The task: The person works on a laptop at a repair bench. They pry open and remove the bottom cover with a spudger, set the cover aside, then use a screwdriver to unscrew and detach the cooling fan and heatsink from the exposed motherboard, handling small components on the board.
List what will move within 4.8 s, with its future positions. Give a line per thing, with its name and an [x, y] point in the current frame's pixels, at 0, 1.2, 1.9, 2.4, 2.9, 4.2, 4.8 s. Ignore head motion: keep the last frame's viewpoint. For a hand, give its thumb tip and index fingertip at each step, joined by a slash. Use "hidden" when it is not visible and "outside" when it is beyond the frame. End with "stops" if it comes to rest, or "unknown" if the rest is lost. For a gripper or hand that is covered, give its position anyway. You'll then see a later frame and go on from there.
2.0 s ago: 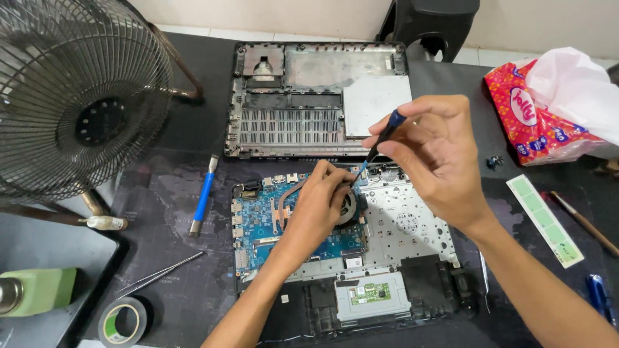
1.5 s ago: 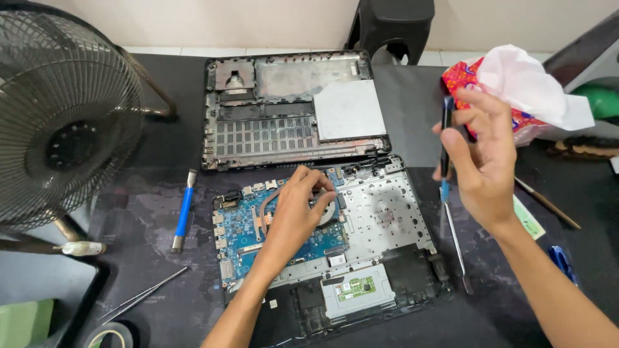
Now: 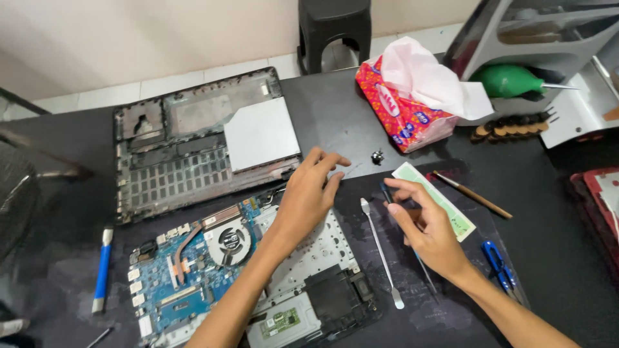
black and blue precision screwdriver: [408, 235] [377, 230] stops
double-ended metal spudger: [382, 253] [382, 253] [376, 250] [390, 265] [335, 227] [327, 282] [329, 281]
left hand: [340, 177]/[344, 162] [242, 264]/[243, 245] stops
right hand: [390, 211]/[386, 186] [314, 292]/[294, 268] [368, 253]/[369, 226] [375, 254]/[369, 246] [317, 242]/[319, 242] [299, 285]/[301, 272] [300, 283]/[301, 271]

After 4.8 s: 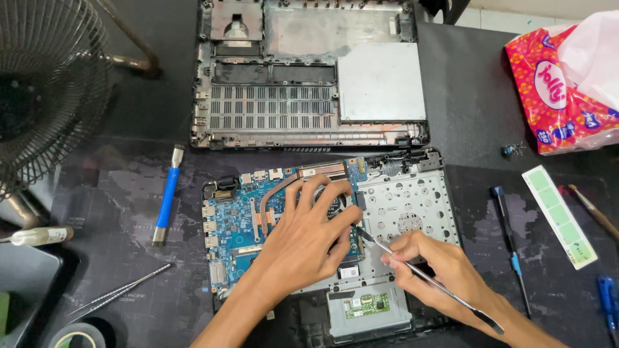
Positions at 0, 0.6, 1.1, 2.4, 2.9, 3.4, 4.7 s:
black and blue precision screwdriver: [512, 251] [512, 251] [512, 251] [512, 251] [528, 267] [542, 253] [281, 229]
double-ended metal spudger: [429, 279] [437, 273] [502, 248] [483, 256] stops
laptop cooling fan: [332, 204] [335, 204] [328, 200] [466, 138] [468, 131] stops
left hand: [343, 236]/[353, 220] [345, 237]/[353, 213] [339, 233]/[359, 202] [492, 164]/[497, 153] [470, 185]/[473, 160] [230, 234]/[231, 221] [219, 244]/[223, 227]
right hand: [395, 271]/[401, 259] [403, 263]/[409, 250] [489, 264]/[497, 251] [530, 263]/[543, 242] [514, 253]/[536, 226] [534, 227]/[526, 214] [298, 209]/[335, 182]

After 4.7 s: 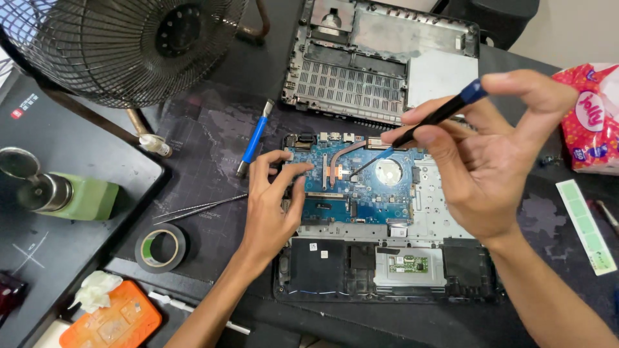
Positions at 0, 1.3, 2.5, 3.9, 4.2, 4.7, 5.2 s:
black and blue precision screwdriver: [416, 131] [349, 159] [341, 163] [531, 213] [568, 252] [578, 255] [580, 254]
left hand: [302, 182]/[309, 167] [301, 190]/[315, 181] [294, 182]/[308, 170] [318, 189]/[314, 179] [418, 190]/[416, 181] [580, 176]/[595, 169] [586, 177]/[605, 165]
right hand: [421, 128]/[482, 88] [343, 168]/[383, 133] [353, 160]/[369, 136] [531, 179]/[542, 141] [566, 216]/[571, 190] [605, 214]/[610, 192] [600, 214]/[605, 192]

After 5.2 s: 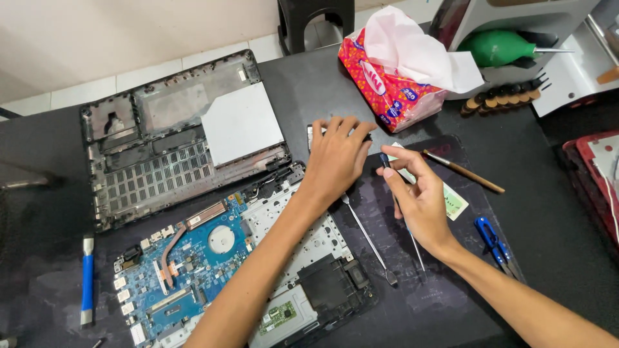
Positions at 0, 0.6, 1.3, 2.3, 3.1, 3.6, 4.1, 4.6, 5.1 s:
black and blue precision screwdriver: [402, 210] [389, 211] [132, 242] [99, 261] [103, 260] [91, 269] [80, 275] [71, 283] [82, 281]
left hand: [370, 144]/[373, 128] [283, 203]/[280, 182] [151, 279]/[148, 269] [160, 283]/[147, 272] [155, 284]/[154, 267] [158, 282]/[156, 267] [158, 282]/[158, 265] [159, 283]/[154, 267] [158, 282]/[152, 270]
right hand: [387, 173]/[386, 150] [383, 173]/[378, 148] [133, 218]/[118, 184] [110, 247]/[93, 217] [119, 249]/[100, 225] [101, 261]/[97, 236] [96, 273]/[80, 245] [89, 270]/[70, 252] [102, 269]/[75, 249]

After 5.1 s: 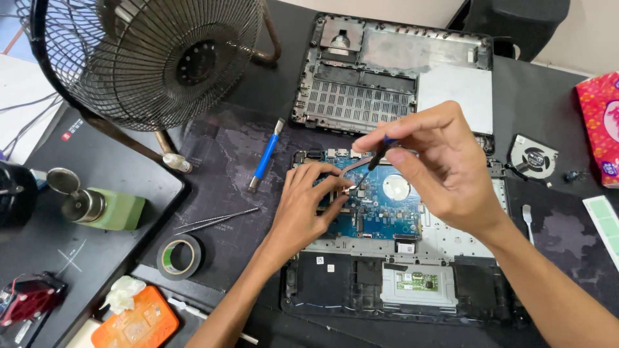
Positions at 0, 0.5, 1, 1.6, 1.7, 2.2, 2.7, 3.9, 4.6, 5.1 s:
black and blue precision screwdriver: [373, 164] [371, 162] [374, 162] [421, 155] [445, 155] [606, 239] [613, 283] [598, 282] [504, 177] [333, 154]
left hand: [345, 199]/[347, 187] [344, 199]/[347, 185] [345, 198]/[348, 185] [355, 205]/[353, 198] [368, 213]/[364, 204] [416, 251]/[412, 247] [584, 201]/[588, 191] [470, 172]/[468, 159] [317, 165]/[321, 156] [311, 175]/[321, 170]
right hand: [386, 164]/[402, 136] [380, 163]/[397, 128] [389, 156]/[408, 130] [447, 144]/[496, 105] [477, 142]/[534, 100] [606, 211]/[616, 189] outside [596, 242]/[599, 220] [513, 171]/[569, 130] [347, 152]/[365, 119]

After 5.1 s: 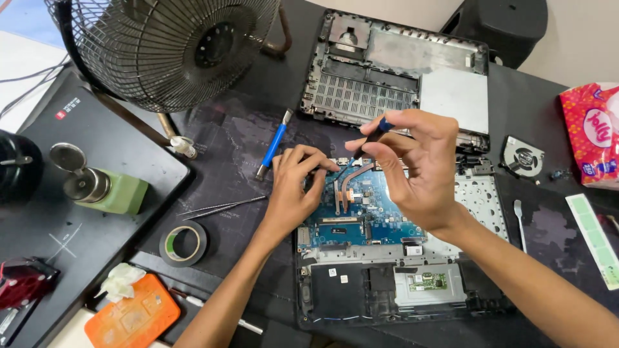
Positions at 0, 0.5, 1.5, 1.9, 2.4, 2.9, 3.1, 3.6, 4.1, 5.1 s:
black and blue precision screwdriver: [360, 151] [360, 150] [353, 152] [351, 150] [360, 149] [362, 149] [362, 148] [442, 143] [601, 268] [613, 277]
left hand: [323, 172]/[334, 167] [322, 176]/[333, 170] [323, 179]/[331, 175] [325, 180]/[332, 176] [327, 181]/[335, 175] [329, 181]/[337, 175] [333, 185]/[338, 175] [339, 177]/[335, 172] [400, 183]/[398, 175] [589, 178]/[598, 176]
right hand: [372, 149]/[397, 118] [352, 157]/[387, 126] [359, 148]/[379, 124] [363, 147]/[378, 122] [376, 144]/[392, 119] [372, 149]/[389, 119] [370, 147]/[388, 114] [452, 128]/[482, 91] [590, 230]/[595, 210] [605, 236]/[607, 218]

